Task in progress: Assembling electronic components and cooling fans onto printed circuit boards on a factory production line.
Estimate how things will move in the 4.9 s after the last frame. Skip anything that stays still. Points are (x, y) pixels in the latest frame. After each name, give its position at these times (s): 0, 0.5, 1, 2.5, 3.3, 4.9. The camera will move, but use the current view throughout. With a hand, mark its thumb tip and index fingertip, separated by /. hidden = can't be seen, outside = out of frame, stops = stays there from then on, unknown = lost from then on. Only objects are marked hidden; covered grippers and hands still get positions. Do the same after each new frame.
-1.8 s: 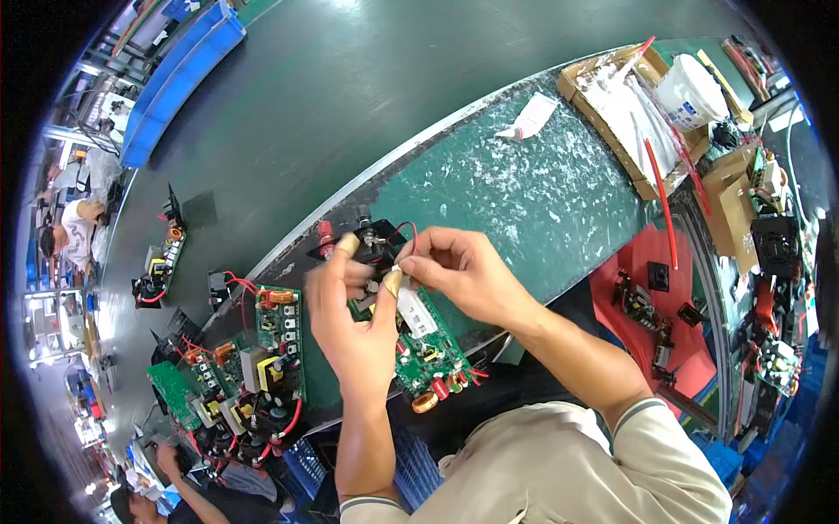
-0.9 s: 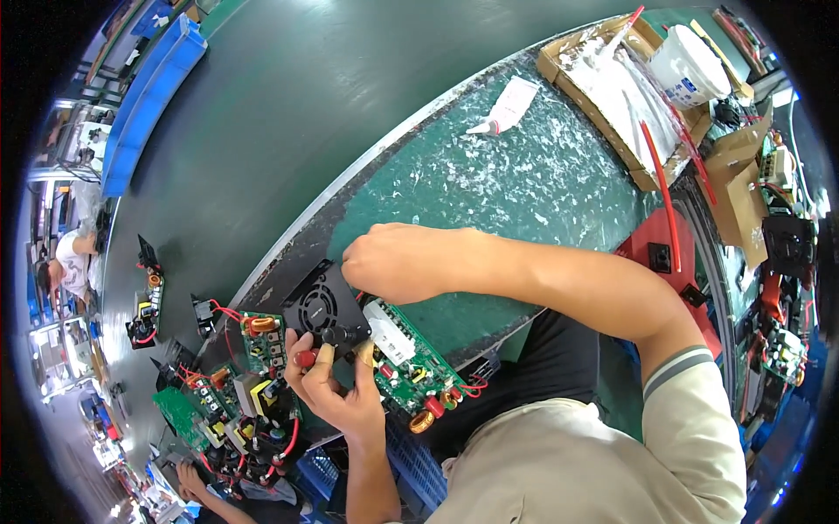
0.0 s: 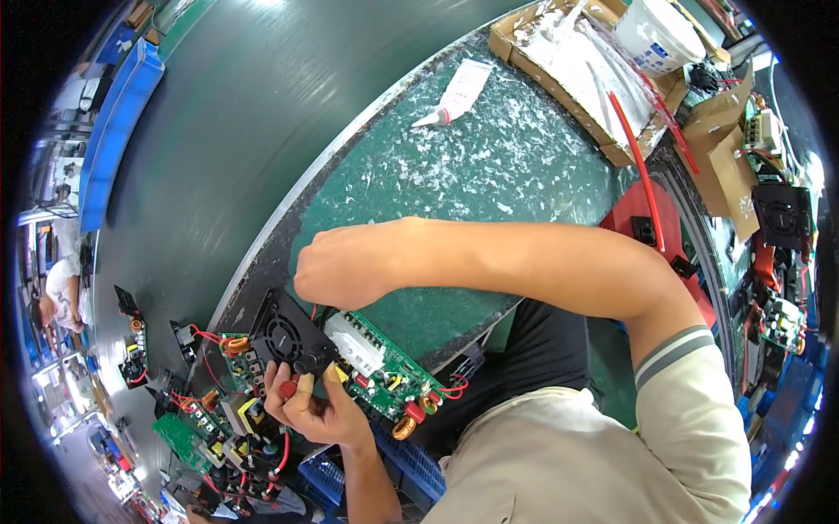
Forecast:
black fan panel with terminals: (291, 338) (289, 338) (289, 337) (292, 347) (294, 346) (292, 294)
left hand: (327, 363)/(306, 376) (323, 364)/(306, 377) (319, 366)/(307, 376) (322, 376)/(315, 388) (327, 376)/(320, 389) (512, 499)/(533, 468)
right hand: (338, 292)/(341, 285) (329, 297)/(331, 287) (325, 290)/(326, 281) (324, 296)/(327, 291) (332, 299)/(336, 287) (467, 84)/(450, 48)

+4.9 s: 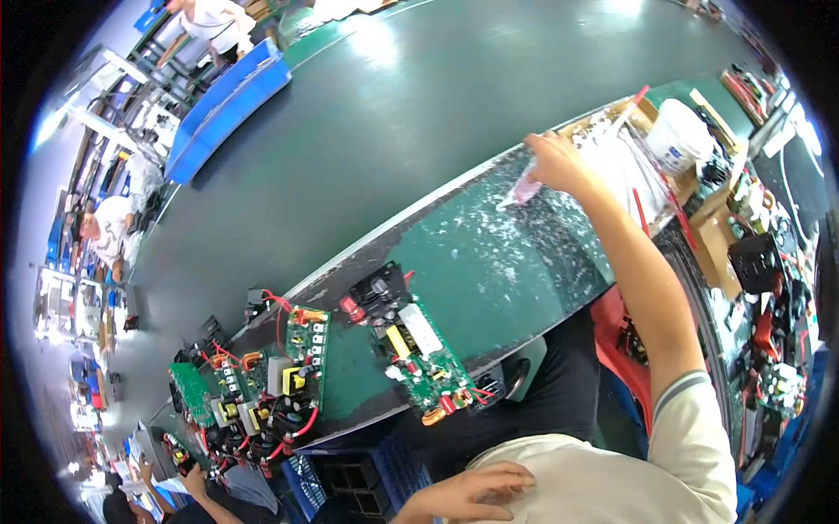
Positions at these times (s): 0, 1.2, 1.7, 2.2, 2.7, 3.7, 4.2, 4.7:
green circuit board with white heatsink: (422, 358) (422, 358) (422, 358) (422, 358) (422, 358) (442, 373) (420, 342) (402, 342)
black fan panel with terminals: (378, 291) (370, 302) (371, 315) (371, 315) (372, 312) (350, 335) (326, 346) (336, 362)
black socket panel: (490, 385) (490, 385) hidden hidden hidden (523, 357) (569, 273) (490, 250)
white glue tube: (527, 183) (493, 272) (460, 315) (460, 312) (462, 310) (535, 173) stops
left hand: (509, 511)/(536, 482) (397, 332)/(372, 293) (404, 348)/(374, 314) (401, 348)/(375, 322) (404, 347)/(376, 314) (365, 361)/(335, 339) (339, 349)/(326, 351) (223, 351)/(224, 314)
right hand: (537, 174)/(530, 144) (472, 272)/(466, 255) (444, 314)/(436, 290) (445, 314)/(438, 290) (445, 314)/(440, 290) (539, 353)/(515, 347) (564, 289)/(565, 279) (409, 452)/(385, 389)

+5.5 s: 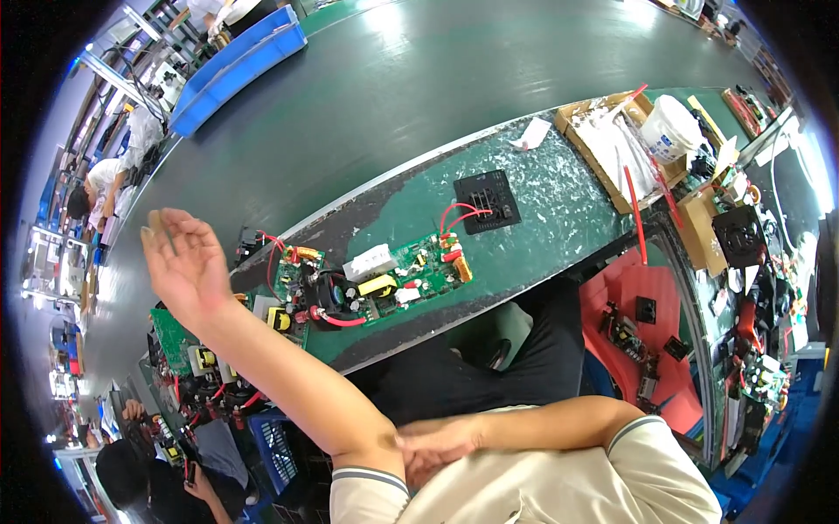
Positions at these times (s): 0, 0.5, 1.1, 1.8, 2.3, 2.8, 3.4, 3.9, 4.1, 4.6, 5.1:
bundle of red and black wires: hidden hidden hidden hidden hidden (180, 363) (177, 374) (172, 373) (167, 375) (162, 378) (153, 386)
left hand: (145, 238)/(156, 211) (382, 313)/(369, 300) (475, 335)/(460, 313) (539, 403)/(540, 383) (168, 430)/(159, 426) (187, 379)/(185, 378) (187, 383)/(184, 383) (179, 379)/(180, 379) (176, 374)/(176, 381) (173, 387)/(173, 389) (161, 390)/(163, 398)
right hand: (394, 439)/(381, 474) (441, 367)/(428, 341) (461, 302)/(448, 292) (567, 195)/(561, 185) (515, 170)/(507, 156) (520, 198)/(515, 187) (493, 210)/(488, 202) (499, 211)/(493, 204) (485, 214)/(479, 208) (481, 216)/(476, 212) (484, 222)/(477, 217)

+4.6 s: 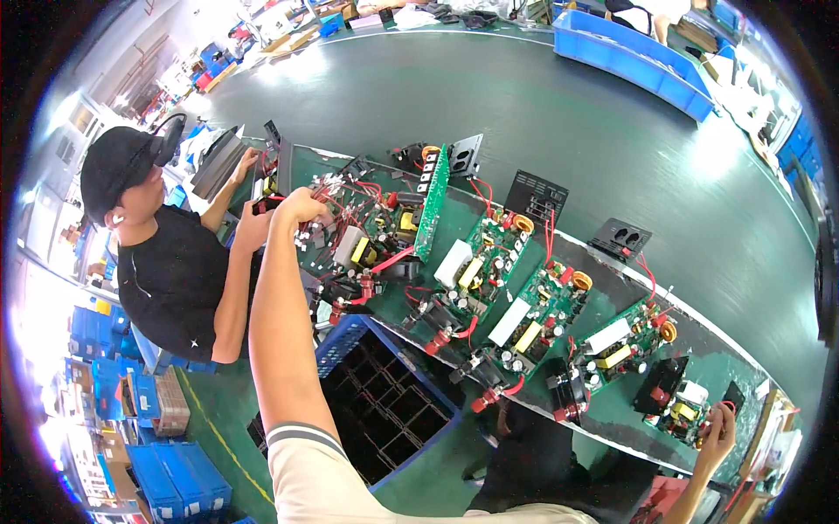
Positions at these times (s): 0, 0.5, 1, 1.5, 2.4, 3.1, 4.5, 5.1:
bundle of red and black wires: (325, 195) (304, 190) (278, 122) (732, 415) (738, 426) (736, 436) stops
left hand: (324, 216)/(320, 215) (306, 203)/(296, 209) (283, 132)/(271, 127) (717, 434)/(721, 417) (605, 504)/(604, 502) (776, 404)/(782, 387) (748, 425)/(748, 419) (710, 440)/(711, 433)
right hand: (720, 413)/(719, 406) (716, 416)/(714, 408) (718, 445)/(719, 436) (729, 437)/(719, 416) (737, 440)/(752, 426) (568, 504)/outside (723, 455)/(714, 439) (711, 434)/(725, 426)

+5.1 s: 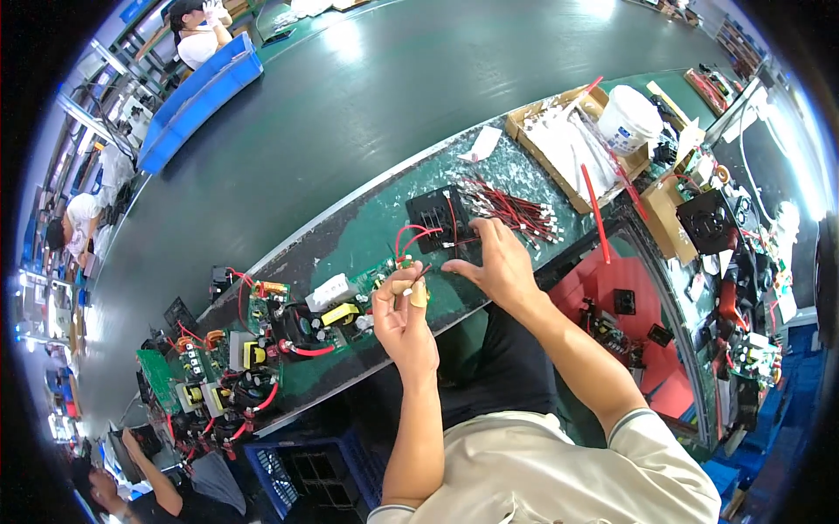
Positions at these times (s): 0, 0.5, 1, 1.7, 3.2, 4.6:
bundle of red and black wires: (510, 210) (491, 201) (509, 209) stops
single red and black wire with white connectors: (419, 275) (440, 308) (435, 292) (452, 321) (377, 292) (370, 307)
left hand: (418, 285)/(406, 282) (411, 313)/(395, 304) (410, 331)/(394, 318) (406, 344)/(385, 327) (403, 350)/(378, 305) (392, 337)/(363, 300)
right hand: (465, 252)/(471, 227) (502, 214)/(502, 202) (428, 312)/(417, 303) (417, 336)/(410, 330) (379, 294)/(371, 285) (378, 300)/(369, 288)

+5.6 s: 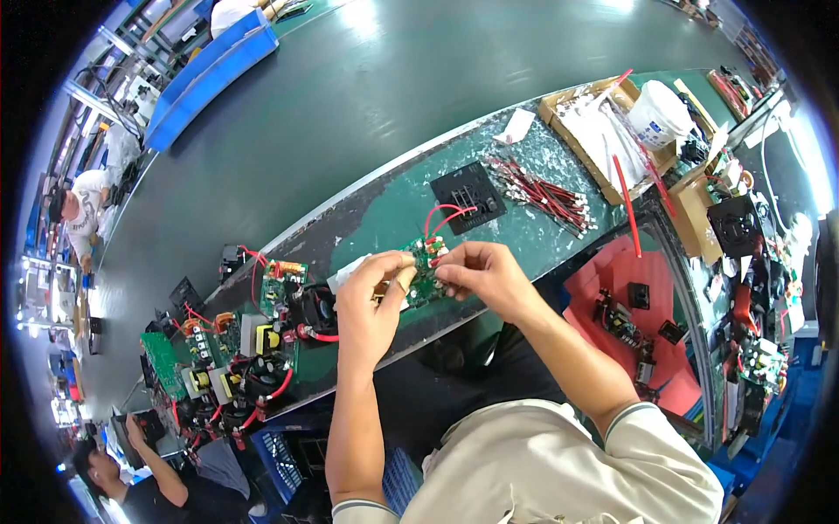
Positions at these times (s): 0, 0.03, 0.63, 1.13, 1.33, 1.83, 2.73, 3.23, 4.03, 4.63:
black socket panel: (468, 198) (468, 198) (468, 198) (469, 203) (451, 193) (485, 225) (470, 231) (462, 216) (474, 230) (474, 230)
single red and black wire with white connectors: (423, 267) (423, 268) (437, 268) (431, 294) (432, 293) (446, 263) (449, 265) (443, 254) (433, 284) (443, 273)
left hand: (414, 279)/(411, 259) (417, 278)/(413, 256) (424, 282)/(429, 271) (430, 306)/(424, 293) (429, 305)/(424, 290) (443, 283)/(449, 263) (438, 275)/(447, 256) (437, 273)/(440, 246) (423, 292)/(433, 266) (433, 283)/(442, 269)
right hand: (440, 272)/(435, 268) (441, 270)/(437, 266) (445, 274)/(447, 279) (482, 189)/(465, 168) (473, 190)/(466, 173) (503, 235)/(494, 211) (466, 261)/(463, 251) (467, 246)/(475, 227) (440, 287)/(440, 303) (475, 283)/(479, 286)

